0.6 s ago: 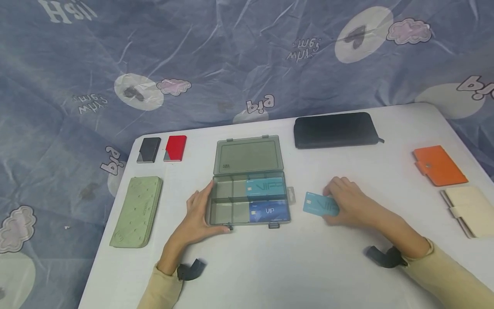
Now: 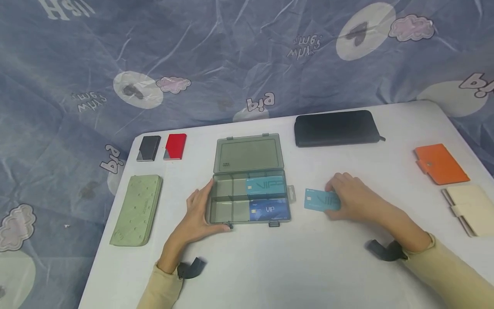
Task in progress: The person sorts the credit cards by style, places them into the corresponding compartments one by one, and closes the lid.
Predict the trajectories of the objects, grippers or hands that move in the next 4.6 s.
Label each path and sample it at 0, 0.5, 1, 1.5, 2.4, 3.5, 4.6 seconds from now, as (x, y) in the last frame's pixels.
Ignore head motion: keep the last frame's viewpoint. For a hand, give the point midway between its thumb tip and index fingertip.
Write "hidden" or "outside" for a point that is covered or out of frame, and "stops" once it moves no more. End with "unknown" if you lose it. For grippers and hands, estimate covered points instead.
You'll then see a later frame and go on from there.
teal VIP card: (323, 201) (321, 199) (325, 198) (324, 193) (291, 178) (266, 185) (266, 186)
right hand: (333, 202) (330, 200) (330, 200) (329, 196) (295, 181) (277, 184) (291, 170)

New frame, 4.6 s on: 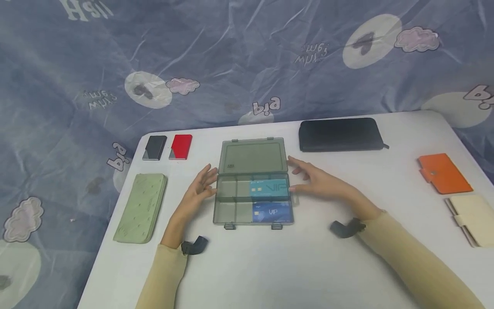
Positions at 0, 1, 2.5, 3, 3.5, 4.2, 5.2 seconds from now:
left hand: (218, 177) (221, 180) (229, 188) (233, 195) stops
right hand: (295, 173) (296, 170) (292, 189) (288, 198) (284, 196) (282, 198) unknown

